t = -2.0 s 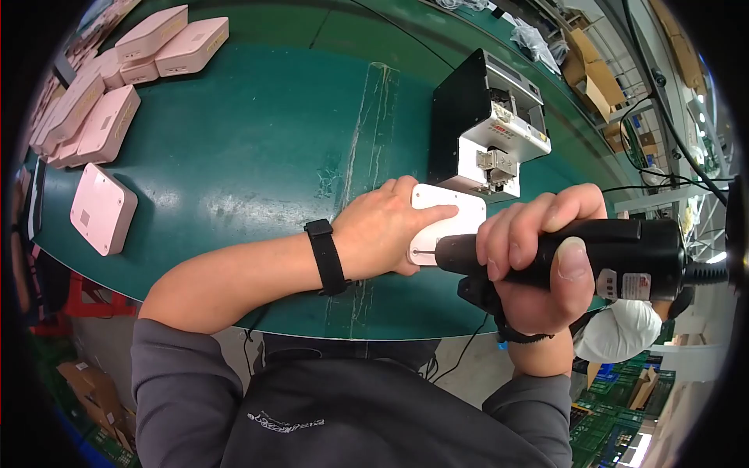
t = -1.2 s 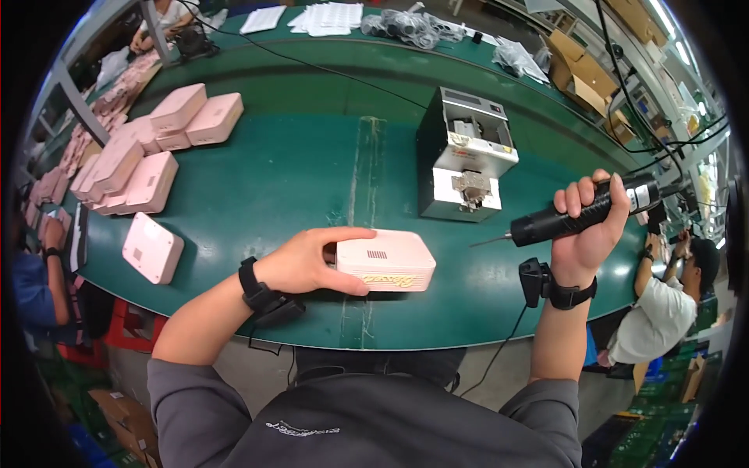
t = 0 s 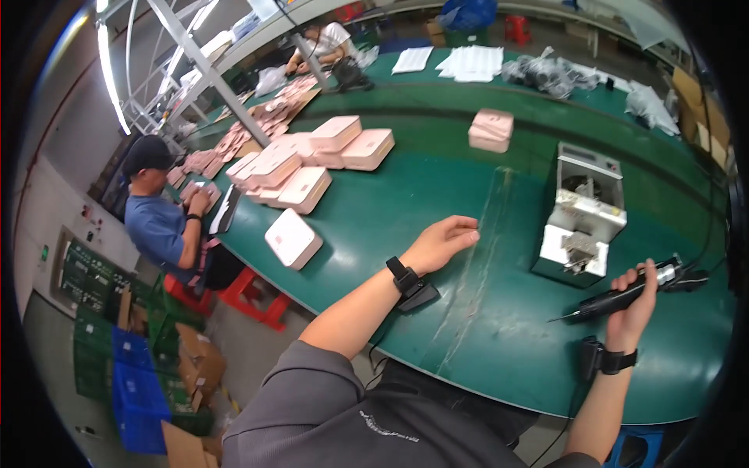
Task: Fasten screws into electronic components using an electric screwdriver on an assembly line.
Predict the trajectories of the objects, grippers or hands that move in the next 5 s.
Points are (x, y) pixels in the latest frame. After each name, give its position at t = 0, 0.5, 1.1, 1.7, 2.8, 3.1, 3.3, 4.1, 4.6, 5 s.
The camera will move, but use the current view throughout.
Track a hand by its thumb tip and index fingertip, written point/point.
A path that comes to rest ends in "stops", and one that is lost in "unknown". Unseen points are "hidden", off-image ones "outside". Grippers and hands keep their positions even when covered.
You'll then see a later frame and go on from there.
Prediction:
black electric screwdriver: (626, 292) (607, 300) (602, 294) (650, 302) (637, 255) (631, 265) (633, 267) (627, 235) (601, 235) (602, 234)
pink plastic device housing: (293, 239) (281, 246) (413, 280) (527, 314) (517, 307) stops
left hand: (470, 234)/(469, 223) (268, 236)/(259, 224) (385, 299)/(386, 260) (485, 337)/(522, 296) stops
right hand: (648, 261)/(639, 268) (641, 263)/(632, 267) (641, 256)/(630, 266) (650, 273)/(649, 274) (648, 212)/(639, 216) (645, 231)/(636, 235) (647, 232)/(637, 238) (639, 189)/(627, 193) (612, 200)/(598, 201) (623, 200)/(607, 199)

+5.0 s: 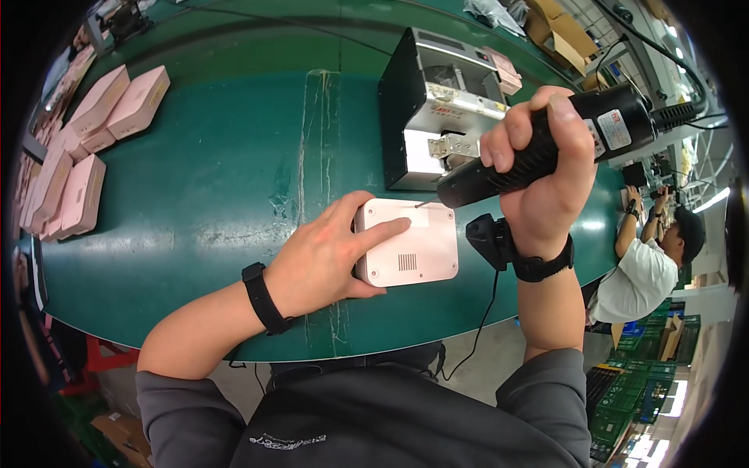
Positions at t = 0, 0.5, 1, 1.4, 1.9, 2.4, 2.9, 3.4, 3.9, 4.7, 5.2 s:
black electric screwdriver: (545, 146) (577, 121) (553, 151) (506, 145) (589, 149) (578, 141) (582, 215) (571, 216) (577, 120) (559, 240) (577, 215)
pink plastic device housing: (407, 242) (412, 248) (404, 245) (393, 236) (404, 240) (407, 230) (410, 228) (405, 224) (406, 232) (396, 229) (396, 230)
left hand: (376, 286)/(408, 223) (375, 286)/(406, 223) (377, 286)/(409, 222) (375, 285)/(405, 223) (375, 282)/(404, 219) (370, 272)/(395, 205) stops
right hand: (584, 112)/(550, 104) (598, 81)/(572, 78) (579, 100)/(525, 81) (527, 96)/(481, 90) (616, 98)/(575, 83) (601, 96)/(571, 95) (609, 185)/(581, 171) (596, 189)/(570, 177) (596, 79)/(572, 78) (596, 222)/(559, 193) (616, 187)/(579, 165)

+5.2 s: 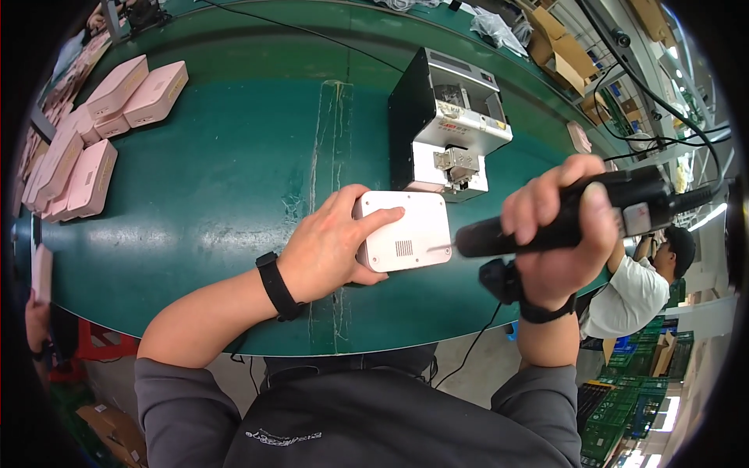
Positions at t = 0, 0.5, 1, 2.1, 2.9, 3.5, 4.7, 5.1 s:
black electric screwdriver: (564, 218) (561, 145) (529, 246) (573, 201) (529, 198) (526, 204) (593, 153) (565, 133)
pink plastic device housing: (403, 230) (404, 230) (398, 227) (307, 251) (385, 3) stops
pink plastic device housing: (42, 273) (42, 273) (42, 273) (42, 273) (42, 273) (71, 271) (458, 256) (442, 248)
left hand: (374, 272)/(398, 212) (377, 272)/(406, 208) (379, 269)/(406, 208) (279, 257)/(290, 222) (302, 110)/(303, 107) (76, 261)/(59, 246) (384, 292)/(415, 221) (383, 286)/(414, 217)
right hand: (597, 192)/(567, 175) (584, 104)/(558, 102) (599, 241)/(538, 192) (615, 183)/(598, 177) (559, 179)/(545, 180) (561, 184)/(551, 184) (610, 119)/(593, 113) (577, 88)/(558, 95)

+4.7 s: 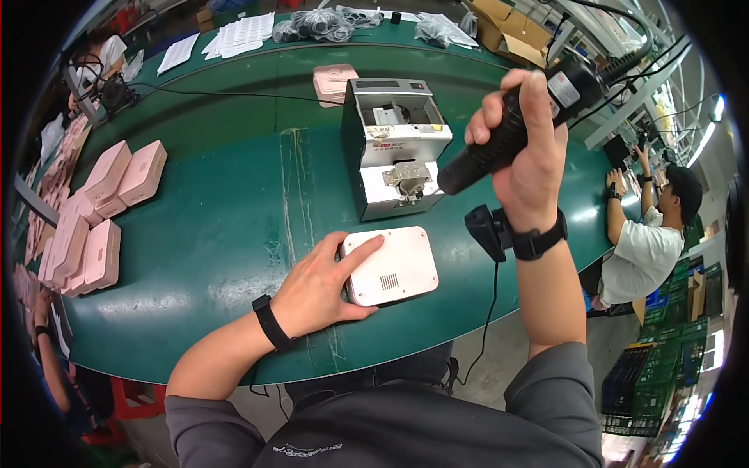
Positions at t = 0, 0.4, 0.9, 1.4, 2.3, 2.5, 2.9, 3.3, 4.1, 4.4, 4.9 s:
black electric screwdriver: (517, 126) (484, 118) (495, 166) (489, 161) (480, 145) (489, 152) (499, 209) (502, 212) (473, 158) (457, 152) (510, 133)
left hand: (369, 311)/(380, 241) (368, 306)/(378, 237) (365, 304)/(375, 237) (365, 304)/(376, 237) (367, 303)/(383, 242) (374, 305)/(378, 243) (374, 277)/(369, 254) (375, 281)/(375, 272) (375, 307)/(386, 251) stops
right hand: (522, 84)/(507, 86) (478, 69)/(468, 83) (503, 124)/(488, 132) (493, 120)/(478, 131) (497, 95)/(462, 105) (514, 103)/(473, 109) (569, 161)/(496, 148) (581, 166)/(508, 154) (482, 118)/(455, 123) (463, 112)/(441, 125) (521, 88)/(496, 95)

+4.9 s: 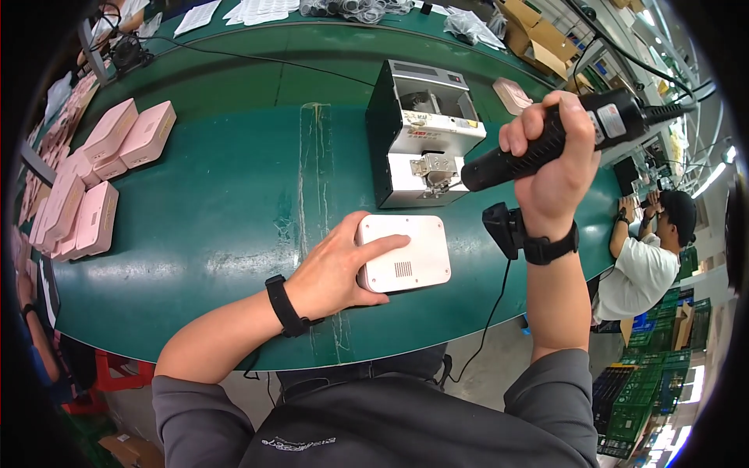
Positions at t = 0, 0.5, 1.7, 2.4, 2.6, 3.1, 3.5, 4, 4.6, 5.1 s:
black electric screwdriver: (552, 140) (529, 153) (526, 145) (559, 203) (556, 207) (539, 210) (540, 125) (540, 218) (510, 234) (528, 123)
pink plastic device housing: (403, 252) (399, 256) (391, 251) (396, 239) (403, 239) (397, 240) (397, 245) (383, 240) (384, 237) (385, 244)
left hand: (381, 298)/(405, 240) (383, 298)/(410, 244) (377, 293)/(402, 239) (368, 281)/(391, 226) (369, 282)/(393, 226) (369, 280)/(392, 225) (373, 279)/(394, 224) (372, 279)/(391, 225) (372, 280)/(392, 225) (374, 285)/(395, 230)
right hand: (570, 99)/(543, 101) (559, 103)/(518, 105) (539, 104)/(507, 104) (582, 167)/(555, 161) (574, 176)/(549, 169) (553, 178)/(528, 176) (558, 82)/(537, 85) (583, 184)/(538, 172) (539, 222)/(501, 205) (550, 80)/(523, 84)

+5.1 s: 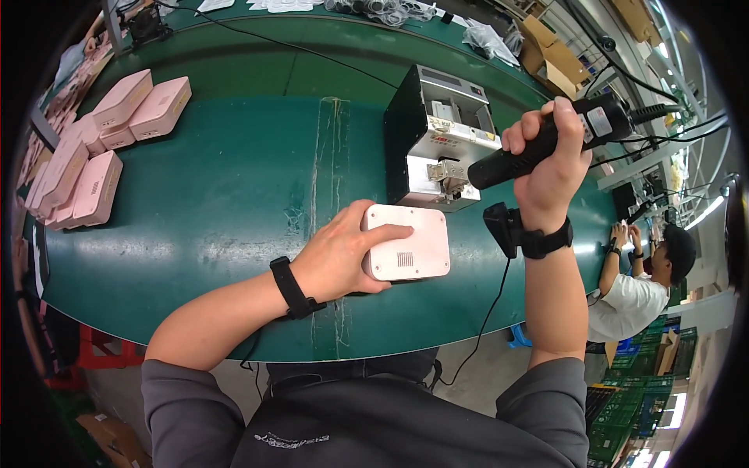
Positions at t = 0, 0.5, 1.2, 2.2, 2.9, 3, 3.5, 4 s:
black electric screwdriver: (548, 143) (529, 243) (474, 257) (533, 222) (525, 215) (529, 220) (523, 218) (530, 215)
pink plastic device housing: (405, 242) (401, 240) (400, 242) (344, 179) (402, 28) stops
pink plastic device housing: (97, 188) (97, 188) (97, 188) (97, 188) (97, 188) (97, 188) (116, 189) (407, 256)
left hand: (380, 283)/(406, 231) (383, 281)/(409, 230) (383, 283)/(410, 230) (245, 184)/(275, 207) (282, 125)/(278, 120) (268, 141)/(262, 132) (133, 210)/(117, 178) (373, 298)/(411, 262)
right hand: (572, 106)/(547, 106) (613, 222)/(544, 189) (510, 253)/(470, 215) (564, 200)/(548, 197) (554, 196)/(540, 196) (559, 199)/(546, 199) (554, 197)/(541, 197) (560, 194)/(543, 195)

